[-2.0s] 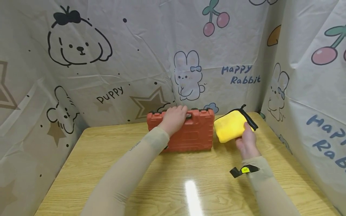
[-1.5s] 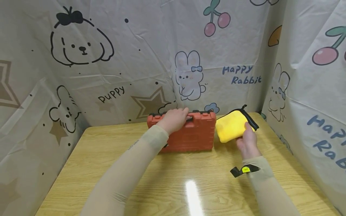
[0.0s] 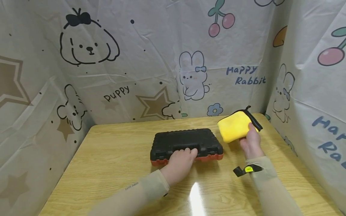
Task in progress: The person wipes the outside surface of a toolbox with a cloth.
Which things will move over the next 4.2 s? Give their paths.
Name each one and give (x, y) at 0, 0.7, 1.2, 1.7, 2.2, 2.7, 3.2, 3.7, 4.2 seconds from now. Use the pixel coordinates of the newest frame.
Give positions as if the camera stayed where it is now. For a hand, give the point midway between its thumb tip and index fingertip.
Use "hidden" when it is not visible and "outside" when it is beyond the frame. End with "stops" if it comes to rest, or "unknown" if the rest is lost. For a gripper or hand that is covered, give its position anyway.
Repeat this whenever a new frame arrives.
yellow cloth with black trim: (237, 125) (236, 126) (236, 126) (237, 126) (235, 126) (235, 125) (233, 124) (219, 121) (200, 112)
left hand: (187, 156) (187, 165) (188, 166) (185, 151) (151, 131) (151, 135) stops
right hand: (243, 121) (243, 121) (243, 121) (243, 121) (241, 121) (241, 121) (239, 119) (223, 114) (198, 102)

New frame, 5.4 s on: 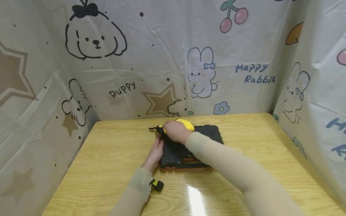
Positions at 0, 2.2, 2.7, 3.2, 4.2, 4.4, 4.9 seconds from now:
yellow cloth with black trim: (177, 127) (179, 155) (179, 156) (180, 146) (181, 127) (183, 126) (185, 127)
right hand: (162, 129) (170, 166) (170, 168) (171, 155) (171, 131) (172, 128) (172, 128)

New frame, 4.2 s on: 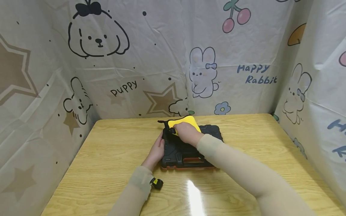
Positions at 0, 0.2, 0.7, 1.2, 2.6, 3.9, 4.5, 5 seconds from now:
yellow cloth with black trim: (182, 127) (185, 126) (186, 127) (189, 131) (193, 147) (198, 134) (203, 125) (206, 125)
right hand: (172, 131) (173, 127) (174, 127) (177, 139) (183, 156) (186, 141) (191, 130) (192, 128)

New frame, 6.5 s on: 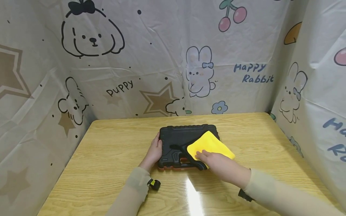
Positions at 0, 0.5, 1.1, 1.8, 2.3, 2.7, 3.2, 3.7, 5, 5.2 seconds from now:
yellow cloth with black trim: (209, 149) (210, 155) (209, 149) (208, 132) (207, 124) (206, 122) (209, 123) (213, 128) (222, 150) (223, 153)
right hand: (199, 157) (200, 163) (199, 158) (200, 140) (200, 130) (200, 125) (201, 125) (203, 132) (214, 159) (214, 161)

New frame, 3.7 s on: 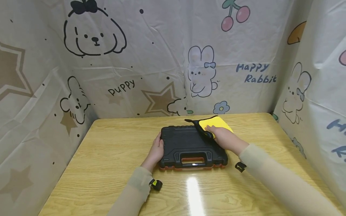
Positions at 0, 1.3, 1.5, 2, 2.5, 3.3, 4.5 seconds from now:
yellow cloth with black trim: (215, 128) (224, 151) (225, 153) (226, 157) (226, 157) (249, 143) (245, 133)
right hand: (205, 132) (215, 159) (216, 162) (216, 166) (221, 164) (244, 131) (233, 134)

